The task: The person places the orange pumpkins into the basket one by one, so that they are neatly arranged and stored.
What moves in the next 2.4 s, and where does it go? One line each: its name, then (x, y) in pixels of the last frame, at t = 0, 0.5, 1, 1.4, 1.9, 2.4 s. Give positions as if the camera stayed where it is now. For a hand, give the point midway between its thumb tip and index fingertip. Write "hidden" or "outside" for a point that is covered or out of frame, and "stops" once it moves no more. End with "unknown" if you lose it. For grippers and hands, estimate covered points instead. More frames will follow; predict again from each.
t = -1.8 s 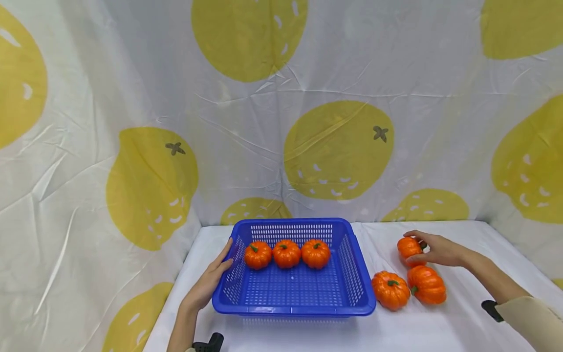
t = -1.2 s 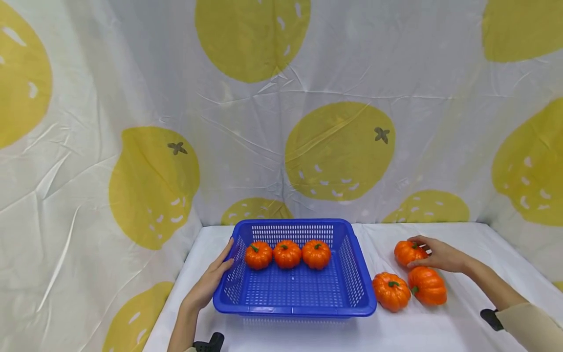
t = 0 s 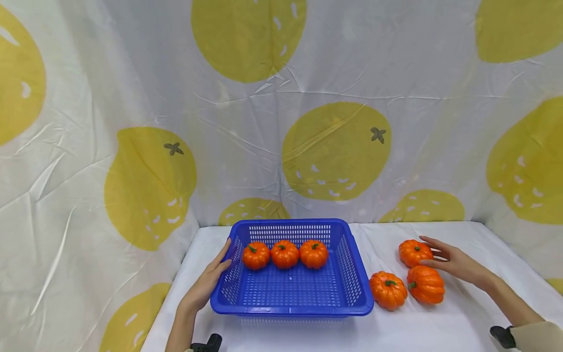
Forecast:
orange pumpkin: (415, 253) (413, 250) (407, 229) (374, 222) (333, 227) (298, 233)
right hand: (430, 252) (423, 250) (419, 228) (384, 219) (340, 225) (305, 231)

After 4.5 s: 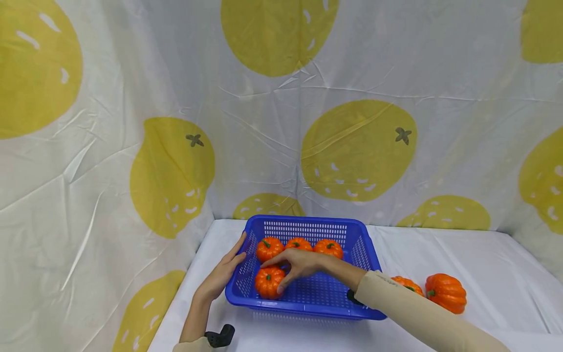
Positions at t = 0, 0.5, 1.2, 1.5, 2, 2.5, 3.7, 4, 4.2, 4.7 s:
right hand: (274, 280) (273, 281) (292, 260) (323, 246) (374, 256) (418, 268) (450, 296) (451, 295) (454, 295) (457, 297)

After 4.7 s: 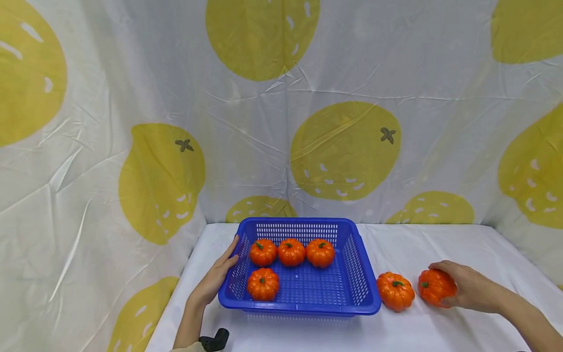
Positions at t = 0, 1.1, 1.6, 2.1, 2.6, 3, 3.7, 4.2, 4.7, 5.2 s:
orange pumpkin: (437, 287) (403, 243) (372, 238) (340, 245) (323, 252) (312, 264) (304, 276) (300, 284) (296, 282) (296, 282)
right hand: (443, 289) (414, 244) (382, 238) (349, 243) (330, 251) (318, 261) (310, 274) (305, 282) stops

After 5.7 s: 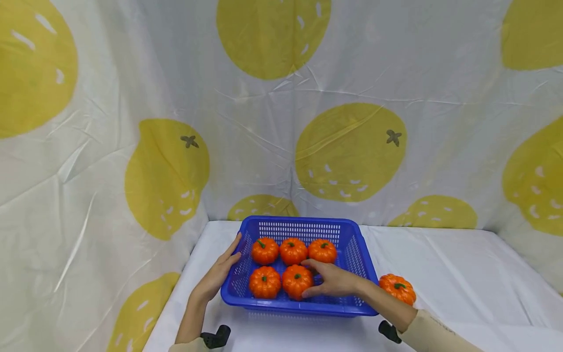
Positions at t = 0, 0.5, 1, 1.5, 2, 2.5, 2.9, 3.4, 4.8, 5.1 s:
orange pumpkin: (398, 290) (398, 290) (398, 290) (398, 290) (398, 290) (398, 290) (398, 290) (398, 293) (382, 249) (371, 248)
right hand: (307, 281) (320, 273) (342, 266) (370, 263) (395, 271) (410, 282) (409, 291) (405, 290) (392, 249) (380, 246)

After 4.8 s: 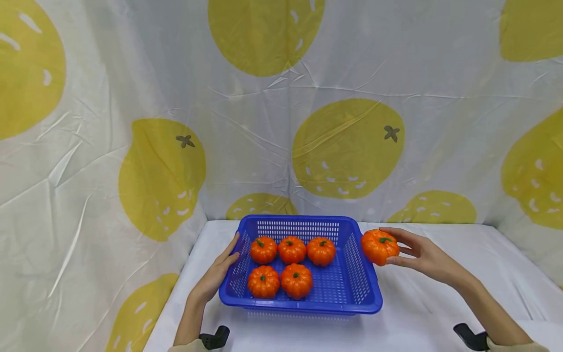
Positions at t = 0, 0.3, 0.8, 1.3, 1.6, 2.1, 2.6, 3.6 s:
orange pumpkin: (380, 246) (369, 245) (348, 248) (332, 261) (328, 268) (326, 276) (323, 280) (326, 282)
right hand: (391, 246) (379, 243) (356, 246) (339, 259) (333, 267) (332, 274) stops

